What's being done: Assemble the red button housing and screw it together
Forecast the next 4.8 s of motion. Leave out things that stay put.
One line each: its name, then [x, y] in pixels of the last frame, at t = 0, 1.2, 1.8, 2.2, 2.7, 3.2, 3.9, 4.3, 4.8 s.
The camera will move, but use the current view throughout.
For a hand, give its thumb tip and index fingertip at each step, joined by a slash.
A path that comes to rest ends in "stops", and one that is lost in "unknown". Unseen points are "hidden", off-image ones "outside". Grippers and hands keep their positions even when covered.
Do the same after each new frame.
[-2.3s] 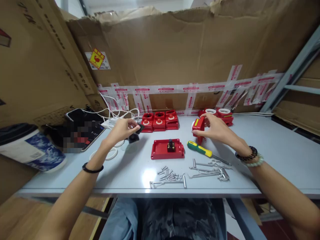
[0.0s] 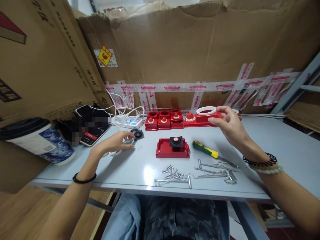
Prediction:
red housing cover with white ring: [202, 118] [203, 116] [201, 118] [200, 118] [170, 135] [172, 139] [173, 141] stops
left hand: [136, 146]/[134, 140] [176, 144]/[177, 137] [177, 144]/[177, 137] [178, 145]/[178, 137] [173, 146]/[176, 121] [175, 149]/[179, 129] [177, 152]/[180, 133] stops
right hand: [206, 118]/[215, 110] [209, 116]/[216, 108] [206, 117]/[209, 109] [204, 119]/[209, 110] [177, 142]/[178, 124] [177, 151]/[174, 138] [176, 152]/[175, 141] stops

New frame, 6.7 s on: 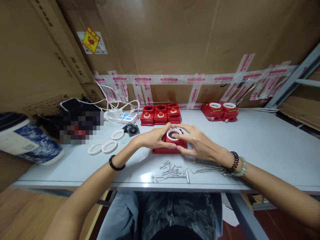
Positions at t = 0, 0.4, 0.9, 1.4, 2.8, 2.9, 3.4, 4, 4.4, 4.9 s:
right hand: [178, 147]/[171, 139] [179, 149]/[174, 137] [174, 133]/[174, 128] [173, 139]/[175, 131] [178, 150]/[176, 138] [179, 149]/[177, 137] [178, 149]/[174, 140] [180, 147]/[176, 140] [181, 148]/[177, 142] [186, 151]/[177, 127]

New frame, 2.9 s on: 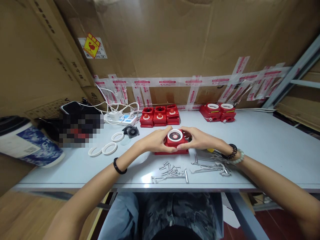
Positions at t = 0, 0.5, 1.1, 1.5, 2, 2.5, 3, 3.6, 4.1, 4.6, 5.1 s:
left hand: [177, 151]/[172, 138] [177, 151]/[173, 137] [178, 150]/[173, 138] [178, 150]/[173, 138] [179, 151]/[174, 137] [179, 152]/[173, 137] [182, 152]/[175, 138] [167, 125]/[178, 124] [178, 150]/[180, 129] [181, 153]/[179, 132] [181, 153]/[174, 138]
right hand: [177, 149]/[175, 138] [176, 149]/[172, 140] [178, 148]/[174, 141] [180, 148]/[175, 142] [184, 151]/[175, 128] [187, 153]/[178, 135] [188, 152]/[178, 136] [187, 151]/[180, 134] [186, 151]/[179, 133] [186, 151]/[180, 135] [186, 153]/[180, 136]

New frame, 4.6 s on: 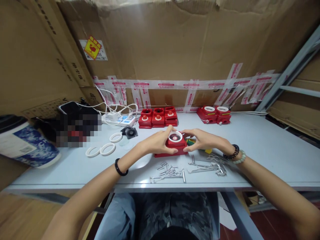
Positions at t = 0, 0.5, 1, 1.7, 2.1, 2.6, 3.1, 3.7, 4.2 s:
black button module with red center: [175, 138] [175, 138] [175, 138] [169, 136] stops
green and yellow screwdriver: [205, 149] [205, 149] [205, 149] [198, 126] [183, 142] [189, 143] [192, 139] [195, 113] [192, 115]
small silver screw: hidden hidden hidden hidden hidden [179, 168] [178, 164] [176, 130] [176, 132]
left hand: [178, 153]/[177, 133] [178, 153]/[172, 139] [177, 154]/[171, 138] [172, 152]/[167, 135] stops
right hand: [184, 152]/[178, 136] [183, 153]/[178, 137] [197, 149]/[195, 137] [197, 119]/[198, 117] [184, 136]/[186, 134] [189, 136]/[190, 133] [192, 133]/[194, 129] [196, 108]/[200, 105] [192, 111]/[195, 108]

